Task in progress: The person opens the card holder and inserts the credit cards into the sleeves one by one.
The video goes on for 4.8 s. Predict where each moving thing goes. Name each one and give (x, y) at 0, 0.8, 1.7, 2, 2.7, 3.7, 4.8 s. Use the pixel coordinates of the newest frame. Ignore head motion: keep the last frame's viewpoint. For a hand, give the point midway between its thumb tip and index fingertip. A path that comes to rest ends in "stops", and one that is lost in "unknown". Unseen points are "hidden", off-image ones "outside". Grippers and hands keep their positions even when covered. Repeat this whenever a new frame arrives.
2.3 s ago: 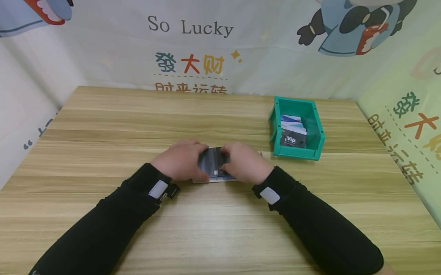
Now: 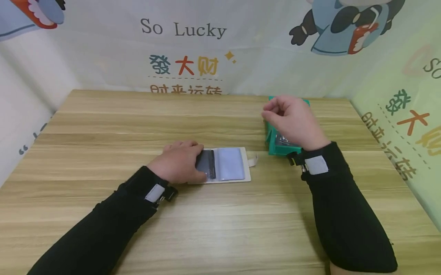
black VIP card: (286, 141) (280, 137) (280, 136) (280, 136) (280, 135) (285, 121) (235, 129)
left hand: (202, 160) (208, 164) (208, 164) (208, 164) (208, 164) (208, 164) (211, 142)
right hand: (254, 117) (274, 134) (275, 131) (275, 130) (276, 128) (282, 118) (235, 120)

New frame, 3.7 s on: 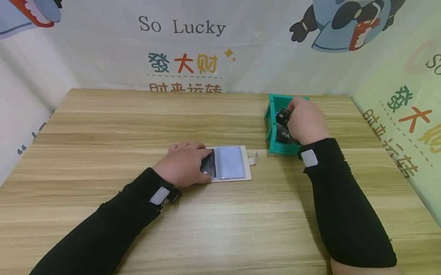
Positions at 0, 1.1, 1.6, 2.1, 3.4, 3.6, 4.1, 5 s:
black VIP card: (285, 119) (235, 128) (221, 139) (214, 146) (210, 160) (212, 160) (211, 162) (222, 161)
left hand: (208, 163) (211, 141) (208, 134) (203, 138) (201, 150) (203, 151) (204, 152) (209, 155)
right hand: (282, 116) (234, 118) (220, 130) (224, 138) (231, 149) stops

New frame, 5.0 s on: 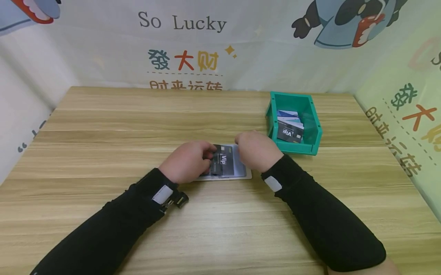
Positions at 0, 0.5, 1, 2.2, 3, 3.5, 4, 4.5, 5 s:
left hand: (209, 154) (216, 157) (217, 162) (203, 159) stops
right hand: (233, 148) (231, 148) (223, 160) (225, 160) (227, 162) (229, 161) (228, 160) (225, 147) (215, 140)

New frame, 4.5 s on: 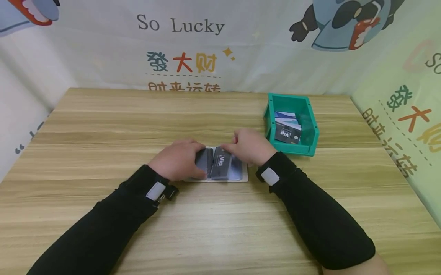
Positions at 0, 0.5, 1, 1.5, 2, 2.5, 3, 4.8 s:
black VIP card: (221, 163) (218, 161) (210, 160) (210, 159) (209, 158) hidden hidden hidden
left hand: (202, 160) (203, 160) (202, 160) (201, 158) (196, 148) (193, 141) (197, 157) (198, 160)
right hand: (223, 148) (213, 141) (206, 139) (204, 143) (203, 147) (204, 147) (210, 151) (275, 124)

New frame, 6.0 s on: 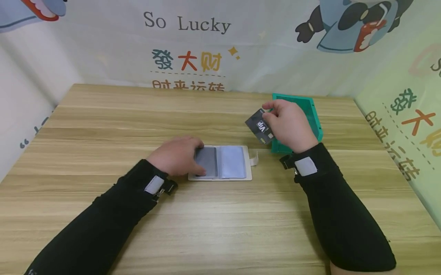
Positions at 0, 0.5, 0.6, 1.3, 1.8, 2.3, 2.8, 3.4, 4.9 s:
black VIP card: (261, 126) (237, 146) (233, 150) (226, 158) (224, 159) (223, 158) (220, 159) (216, 160) (205, 162)
right hand: (255, 113) (230, 132) (227, 135) (221, 143) (220, 146) (219, 143) (216, 149) (211, 161) (204, 166)

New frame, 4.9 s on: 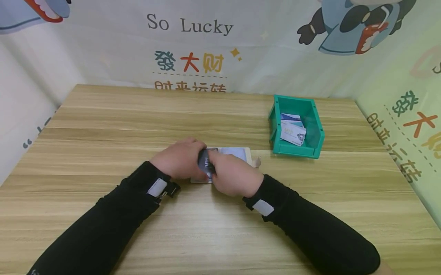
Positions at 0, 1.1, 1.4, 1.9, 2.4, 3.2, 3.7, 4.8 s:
white card holder with clear sleeves: (221, 165) (222, 165) (222, 166) (218, 164) (221, 169) (217, 177) (220, 177) (221, 179)
left hand: (204, 165) (205, 162) (206, 154) (206, 145) (211, 149) (215, 158) (220, 158) (222, 170)
right hand: (205, 167) (235, 170) (234, 169) (229, 169) (224, 174) (221, 181) (231, 177) (222, 170)

